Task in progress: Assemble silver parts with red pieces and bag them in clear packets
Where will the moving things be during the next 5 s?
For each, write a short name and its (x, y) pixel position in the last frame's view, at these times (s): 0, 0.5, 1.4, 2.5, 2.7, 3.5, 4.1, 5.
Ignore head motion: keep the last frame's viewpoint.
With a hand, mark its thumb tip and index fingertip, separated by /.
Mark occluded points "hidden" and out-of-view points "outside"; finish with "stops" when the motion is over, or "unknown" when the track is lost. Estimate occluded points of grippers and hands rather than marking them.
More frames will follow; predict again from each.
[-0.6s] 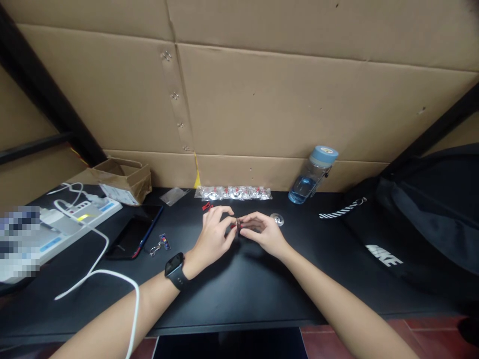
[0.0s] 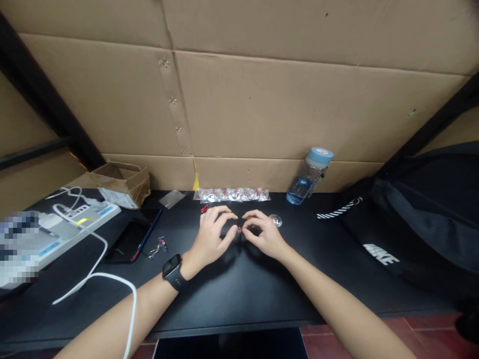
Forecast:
round silver disc: (239, 229) (241, 236) (248, 247) stops
round silver disc: (275, 220) (275, 220) (279, 221) (257, 222) (244, 225) (239, 228) (238, 230) (238, 232)
small red piece: (239, 230) (242, 234) (250, 243) (250, 243) hidden hidden hidden hidden
small red piece: hidden hidden (211, 210) (237, 225) (238, 227) (236, 229) (236, 231) (238, 233)
left hand: (234, 227)/(237, 220) (242, 239)/(246, 237) (210, 214)/(210, 214) (237, 227)/(237, 222) (238, 228)/(240, 227) (235, 230)/(237, 231) (236, 231)/(237, 231) (244, 242)/(242, 224)
right hand: (244, 231)/(243, 231) (248, 232)/(247, 234) (274, 228)/(270, 223) (257, 231)/(253, 217) (245, 237)/(244, 220) (240, 242)/(242, 224) (240, 237)/(243, 229) (246, 233)/(243, 234)

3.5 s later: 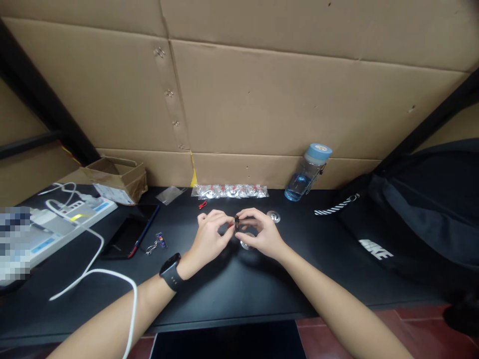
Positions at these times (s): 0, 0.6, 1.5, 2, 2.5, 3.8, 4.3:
round silver disc: (237, 223) (236, 226) (236, 228) (238, 231) (235, 229) (256, 225) (252, 224)
small red piece: hidden hidden hidden hidden hidden (243, 241) (234, 233)
small red piece: (234, 225) (234, 227) (236, 229) (241, 232) (243, 227) (259, 221) (253, 219)
left hand: (233, 226)/(235, 227) (234, 227)/(235, 227) (242, 237)/(240, 220) (239, 237)/(240, 225) (237, 236)/(238, 224) (244, 243)/(245, 243) (235, 232)/(236, 233)
right hand: (238, 237)/(240, 220) (238, 233)/(241, 225) (244, 229)/(241, 230) (245, 231)/(244, 233) (252, 228)/(250, 229) (259, 226)/(259, 222) (255, 221)/(254, 222)

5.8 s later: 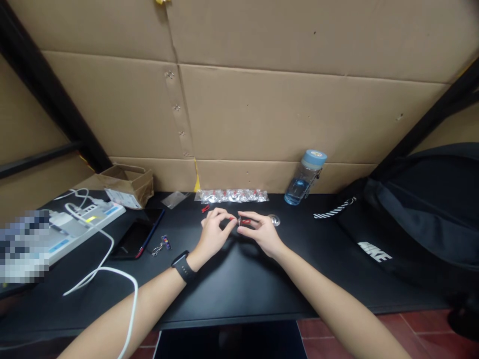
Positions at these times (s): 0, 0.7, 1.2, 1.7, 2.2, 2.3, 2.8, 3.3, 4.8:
round silver disc: (239, 221) (252, 216) (257, 211) (264, 212) (260, 226) (258, 227) (257, 229) (251, 228) (244, 223)
round silver disc: (241, 221) (254, 216) (259, 211) (266, 212) (262, 226) (260, 227) (258, 229) (252, 227) (245, 222)
small red piece: (234, 221) (247, 217) (251, 212) (260, 209) hidden hidden hidden hidden hidden
small red piece: (246, 221) (259, 216) (264, 212) (269, 214) (259, 222) (258, 223) (255, 224) (251, 223) (244, 219)
small clear plastic packet: (174, 200) (176, 199) (196, 182) (248, 223) (243, 219) (242, 219) (241, 219) (240, 218) (237, 218)
left hand: (235, 221)/(236, 222) (177, 200)/(175, 203) (179, 194)/(182, 192) (237, 236)/(245, 226) (240, 247)/(250, 236) (240, 248)/(251, 236) (241, 248)/(251, 237) (241, 248)/(251, 238) (236, 245)/(247, 238)
right hand: (240, 230)/(239, 214) (252, 224)/(249, 211) (256, 220)/(254, 206) (263, 219)/(261, 206) (259, 233)/(256, 228) (258, 234)/(255, 230) (253, 234)/(253, 228) (257, 233)/(249, 228) (249, 229)/(243, 215)

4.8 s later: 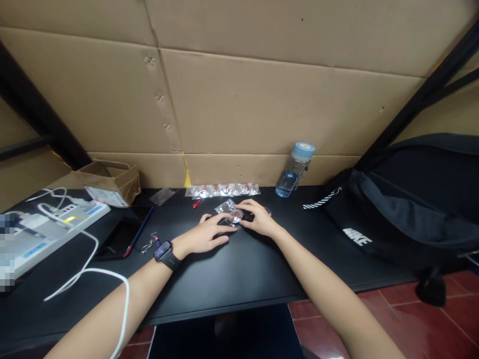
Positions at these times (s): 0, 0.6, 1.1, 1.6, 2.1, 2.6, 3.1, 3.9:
small clear plastic packet: (228, 211) (227, 212) (229, 214) (229, 215) (231, 210) (233, 213) (236, 217) (239, 214)
right hand: (241, 222)/(235, 208) (238, 221)/(237, 216) (241, 218)/(245, 212) (235, 219)/(242, 215) (239, 216)/(243, 216) (239, 217)/(243, 214) (243, 214)/(246, 210) (241, 220)/(241, 211)

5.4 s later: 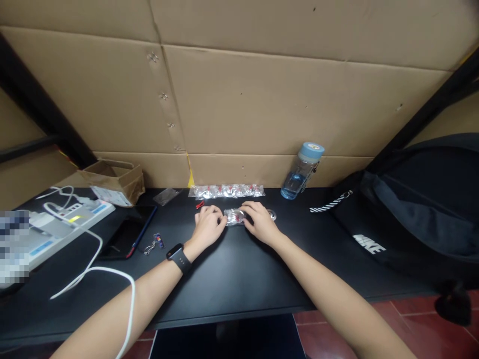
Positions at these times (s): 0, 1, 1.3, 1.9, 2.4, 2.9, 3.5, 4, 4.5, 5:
round silver disc: (234, 216) (234, 218) (232, 205) (216, 190) (222, 198) stops
round silver disc: (235, 216) (235, 217) (234, 204) hidden hidden hidden hidden hidden hidden hidden
round silver disc: (272, 214) (272, 214) (272, 214) (272, 214) (271, 214) (269, 213) (264, 213) (242, 217) (238, 219) (236, 223)
small red piece: hidden (237, 217) (235, 204) hidden hidden hidden hidden hidden hidden hidden
small red piece: hidden hidden hidden (198, 204) hidden hidden (206, 208) (227, 214) (231, 219) (232, 221)
small clear plastic packet: (234, 216) (233, 218) (231, 206) (216, 190) (222, 198) stops
left hand: (227, 216)/(223, 225) (227, 217)/(228, 217) (216, 211)/(218, 201) (191, 202)/(195, 200) (198, 203)/(196, 213) (201, 204)/(199, 206) (203, 208)/(202, 211) (224, 214)/(229, 214) (234, 221)/(233, 222) (234, 222)/(233, 226)
right hand: (246, 219)/(239, 211) (237, 222)/(235, 216) (235, 209)/(237, 200) (227, 191)/(230, 182) (245, 200)/(243, 192) (272, 221)/(266, 209) (267, 221)/(260, 208) (241, 227)/(241, 212) (242, 228)/(240, 211) (240, 232)/(239, 212)

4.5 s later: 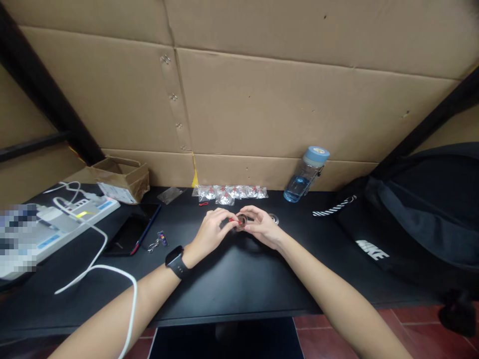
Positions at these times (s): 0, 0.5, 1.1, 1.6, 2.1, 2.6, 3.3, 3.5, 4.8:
left hand: (237, 222)/(237, 224) (238, 223)/(236, 227) (237, 225)/(238, 226) (235, 225)/(236, 226) (234, 225)/(235, 229) (233, 223)/(235, 223) (232, 221)/(233, 222) (232, 220)/(232, 220) (236, 235)/(238, 212)
right hand: (246, 230)/(244, 212) (243, 233)/(243, 214) (242, 233)/(244, 214) (239, 236)/(240, 216) (238, 233)/(241, 221) (238, 233)/(240, 218) (237, 234)/(236, 221) (240, 228)/(235, 224) (242, 224)/(238, 225)

